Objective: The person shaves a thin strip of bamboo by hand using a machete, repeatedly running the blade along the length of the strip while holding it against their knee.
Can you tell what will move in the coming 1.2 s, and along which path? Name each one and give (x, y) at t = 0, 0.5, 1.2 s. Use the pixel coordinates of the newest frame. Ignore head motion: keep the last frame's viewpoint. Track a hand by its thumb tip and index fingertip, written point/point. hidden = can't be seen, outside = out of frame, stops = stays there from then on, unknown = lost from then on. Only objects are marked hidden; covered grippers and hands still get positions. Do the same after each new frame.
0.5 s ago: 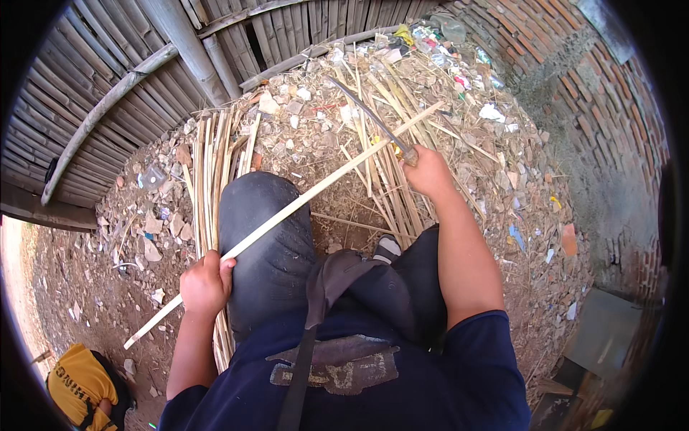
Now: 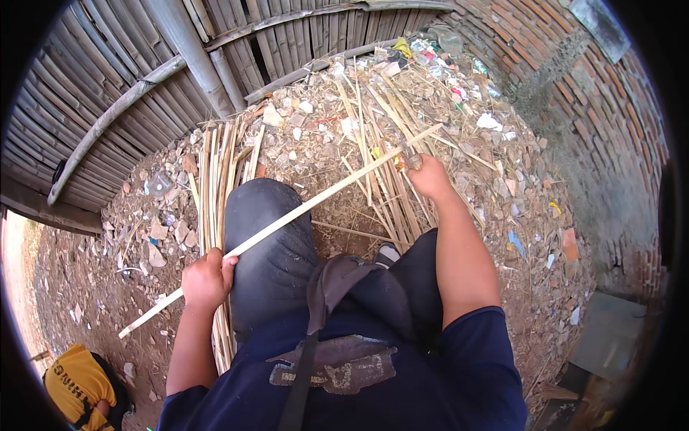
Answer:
thin pale bamboo strip: (282, 221) (282, 222) (195, 192)
machete: (396, 137) (440, 130) (448, 113)
left hand: (231, 258)/(216, 266) (234, 259)/(218, 266) (186, 265)/(182, 268)
right hand: (402, 169)/(409, 164) (422, 158)/(427, 159) (425, 146)/(433, 152)

